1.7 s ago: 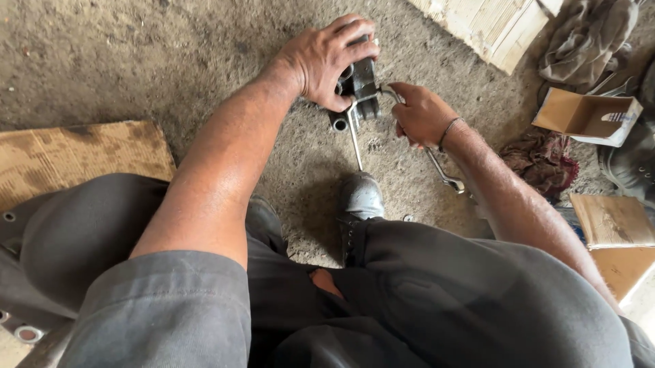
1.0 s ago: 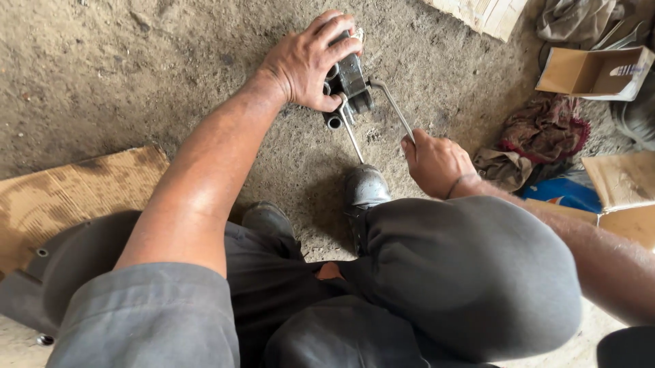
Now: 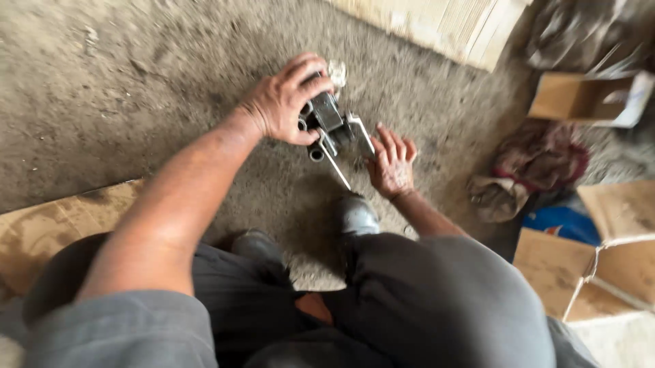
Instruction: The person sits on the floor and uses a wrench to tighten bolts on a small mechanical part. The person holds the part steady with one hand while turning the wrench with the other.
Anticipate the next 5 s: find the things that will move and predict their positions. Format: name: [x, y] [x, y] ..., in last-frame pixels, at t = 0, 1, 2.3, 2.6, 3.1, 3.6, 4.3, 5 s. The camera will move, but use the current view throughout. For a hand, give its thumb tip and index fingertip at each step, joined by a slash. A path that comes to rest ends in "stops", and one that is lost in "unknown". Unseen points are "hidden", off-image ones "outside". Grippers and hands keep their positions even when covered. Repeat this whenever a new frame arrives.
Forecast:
long silver offset ring wrench: [372, 151] [385, 104] [390, 135] [413, 156] [411, 152] [398, 169] [383, 176] [393, 166]
left hand: [318, 130]/[334, 81] [324, 122]/[341, 61] [322, 123]/[348, 66] [320, 123]/[348, 68] [325, 124]/[347, 72] [329, 132]/[347, 96] [324, 147]/[341, 116] [319, 140]/[341, 107]
right hand: [369, 156]/[375, 133] [361, 103]/[362, 102] [388, 122]/[378, 130] [399, 142]/[397, 108] [380, 136]/[371, 102] [392, 176]/[402, 177] [380, 184]/[383, 160] [390, 137]/[398, 100]

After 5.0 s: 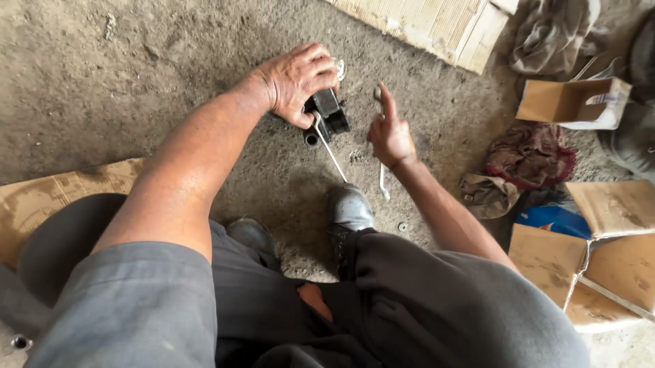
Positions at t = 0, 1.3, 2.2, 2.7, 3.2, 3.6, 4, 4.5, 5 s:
long silver offset ring wrench: [382, 143] [372, 154] [370, 148] [387, 164] [378, 170] [364, 178] [361, 165] [388, 160] [386, 176]
left hand: [311, 114]/[332, 83] [313, 122]/[328, 93] [312, 126]/[327, 93] [316, 130]/[335, 93] [314, 138]/[330, 106] [307, 145]/[325, 119] [311, 142]/[330, 113] [319, 139]/[335, 107] [323, 144]/[339, 108]
right hand: [378, 114]/[385, 79] [374, 162]/[378, 161] [360, 131]/[368, 128] [360, 127]/[353, 107] [375, 178]/[387, 184] [365, 190]/[367, 179] [356, 176]/[359, 154] [383, 129]/[384, 108] [362, 143]/[361, 126]

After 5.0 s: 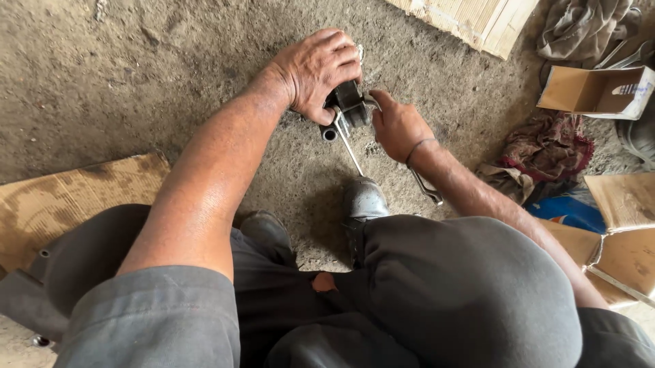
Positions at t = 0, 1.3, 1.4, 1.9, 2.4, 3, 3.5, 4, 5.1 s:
long silver offset ring wrench: [402, 150] [400, 115] [396, 145] [405, 183] [389, 163] [404, 101] [404, 140] [414, 211] [415, 129]
left hand: [333, 115]/[351, 73] [327, 121]/[346, 86] [329, 123]/[346, 89] [331, 121]/[352, 83] [331, 127]/[348, 89] [328, 130]/[346, 100] [332, 130]/[349, 97] [334, 130]/[356, 92] [332, 142]/[351, 111]
right hand: [377, 114]/[376, 94] [369, 135]/[372, 108] [370, 127]/[368, 101] [379, 111]/[376, 114] [397, 172]/[408, 153] [381, 175]/[382, 158] [373, 150]/[377, 118] [392, 131]/[384, 108] [391, 185]/[395, 185]

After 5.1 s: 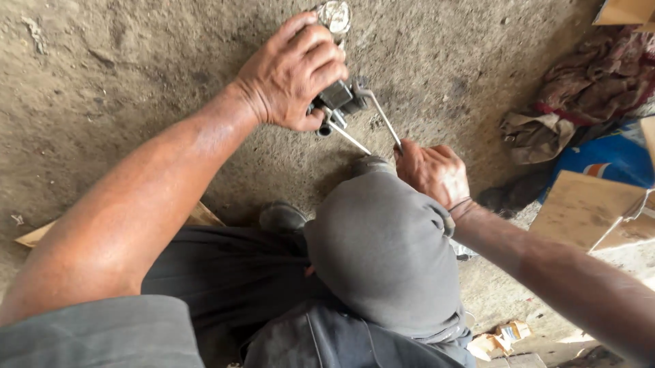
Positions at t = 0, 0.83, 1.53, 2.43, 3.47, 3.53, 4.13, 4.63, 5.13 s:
long silver offset ring wrench: [398, 143] outside outside [276, 274] [326, 202] [338, 184] [358, 116] [361, 239] [333, 250]
left hand: [322, 114]/[339, 70] [372, 95]/[425, 47] [307, 86]/[322, 35] [303, 97]/[319, 51] [308, 109]/[312, 58] [307, 115]/[313, 64] [290, 117]/[303, 70] [300, 105]/[314, 59] [308, 105]/[321, 56]
right hand: [402, 158]/[407, 156] [528, 129]/[548, 108] [575, 183]/[599, 153] [384, 74]/[383, 36] [386, 149]/[403, 151] [384, 153]/[401, 156] [354, 135]/[355, 107] [373, 87]/[370, 63] [360, 87]/[360, 78]

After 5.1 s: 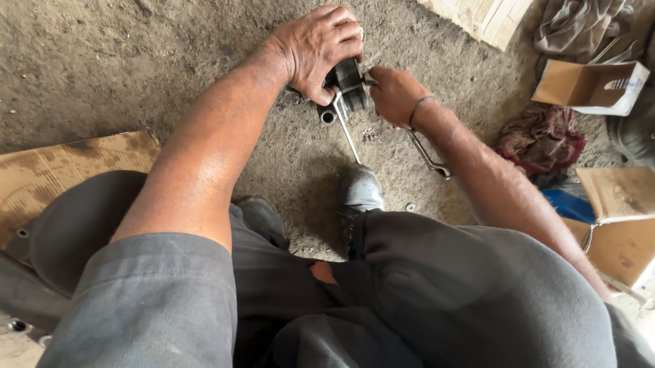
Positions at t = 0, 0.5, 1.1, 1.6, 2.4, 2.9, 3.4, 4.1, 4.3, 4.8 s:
long silver offset ring wrench: [408, 129] [383, 123] [373, 135] [374, 145] [376, 150] [400, 120] [393, 120] [417, 135] [417, 137] [409, 123]
left hand: [329, 91]/[352, 49] [326, 90]/[345, 54] [329, 83]/[353, 48] [328, 94]/[349, 62] [335, 108]/[352, 81] [344, 90]/[375, 39] [341, 87]/[372, 42] [343, 90]/[375, 50] stops
right hand: [376, 84]/[373, 81] [386, 139]/[395, 142] [383, 137]/[388, 142] [384, 154]/[385, 154] [369, 141]/[379, 114] [386, 134]/[404, 104] [385, 100]/[392, 74] [397, 88]/[389, 82] [394, 87]/[387, 82] [398, 133]/[405, 109]

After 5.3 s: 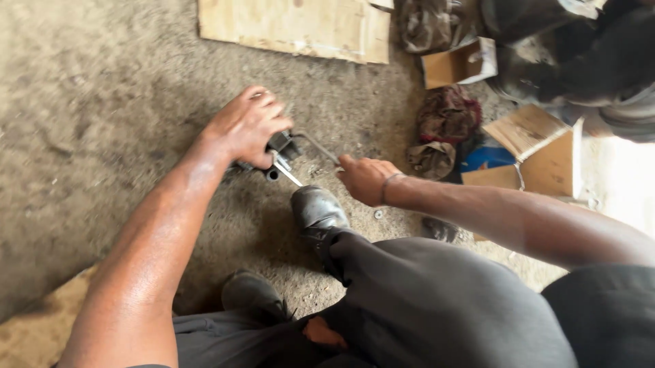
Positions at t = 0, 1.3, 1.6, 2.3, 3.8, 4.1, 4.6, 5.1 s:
long silver offset ring wrench: [336, 160] [327, 168] [315, 171] [286, 194] hidden [328, 169] [324, 169] [336, 166]
left hand: [272, 159]/[293, 118] [261, 160]/[281, 133] [265, 144]/[277, 138] [253, 148]/[269, 137] [267, 153]/[287, 106] [275, 160]/[284, 125] [273, 165]/[275, 129] [273, 164]/[275, 124]
right hand: [338, 173]/[345, 167] [329, 173]/[340, 186] [317, 179]/[334, 194] [289, 201]/[306, 207] [319, 192]/[317, 164] [334, 185]/[334, 153] [325, 186]/[326, 146] [319, 142]/[308, 116]

